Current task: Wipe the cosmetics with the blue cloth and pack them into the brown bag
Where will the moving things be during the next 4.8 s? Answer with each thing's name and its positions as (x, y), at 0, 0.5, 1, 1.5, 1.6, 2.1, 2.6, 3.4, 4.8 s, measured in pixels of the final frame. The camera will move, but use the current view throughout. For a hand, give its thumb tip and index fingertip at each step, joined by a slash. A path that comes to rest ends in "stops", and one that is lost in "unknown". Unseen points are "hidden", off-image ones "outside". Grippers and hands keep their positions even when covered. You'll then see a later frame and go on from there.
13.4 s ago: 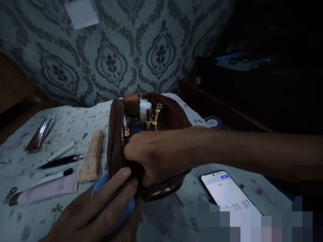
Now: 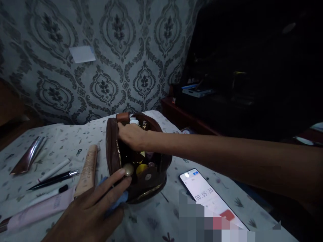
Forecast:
blue cloth: (114, 196) (117, 200) hidden hidden hidden hidden (23, 233) hidden outside
black cosmetic tube with silver cap: (55, 179) (55, 179) (55, 179) (55, 179) (55, 179) (60, 175) (50, 191) outside (91, 225)
right hand: (126, 137)/(121, 136) (131, 132)/(127, 134) (136, 141)/(139, 144) (141, 234)/outside outside outside outside/(70, 224) outside (80, 231)/(87, 219)

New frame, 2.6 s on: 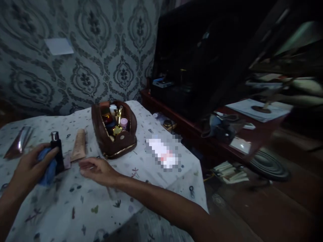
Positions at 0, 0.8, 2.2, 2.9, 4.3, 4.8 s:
blue cloth: (48, 168) hidden (69, 177) (62, 184) (63, 177) (67, 179)
black cosmetic tube with silver cap: (57, 152) (87, 173) (89, 168) (86, 167) (82, 171) (76, 184)
right hand: (77, 173)/(76, 164) (79, 170)/(84, 174) (84, 163)/(87, 166) (81, 177)/(88, 165) (77, 174)/(84, 181) (78, 174)/(85, 170)

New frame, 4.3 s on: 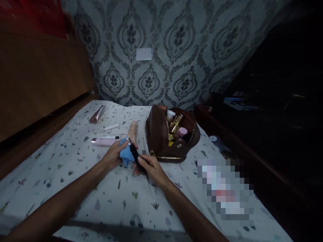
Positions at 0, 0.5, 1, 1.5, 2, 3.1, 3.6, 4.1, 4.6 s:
blue cloth: (126, 153) (127, 157) (126, 166) (113, 158) (128, 151) (126, 165) (130, 145) (146, 142) (161, 138)
black cosmetic tube with silver cap: (136, 157) (128, 165) (127, 174) (135, 153) (140, 143) (132, 146) (140, 142) (179, 139) (219, 140)
left hand: (130, 141)/(134, 144) (135, 148)/(138, 149) (137, 162)/(139, 165) (124, 151)/(123, 153) (130, 139)/(132, 138) (136, 146)/(136, 144) (136, 125)/(136, 128) unknown
right hand: (137, 158)/(135, 166) (136, 158)/(137, 157) (140, 156)/(140, 154) (153, 148)/(153, 148) (141, 156)/(146, 155) (146, 164)/(142, 159) (142, 162)/(146, 157) (192, 167)/(178, 161) (234, 155)/(224, 156)

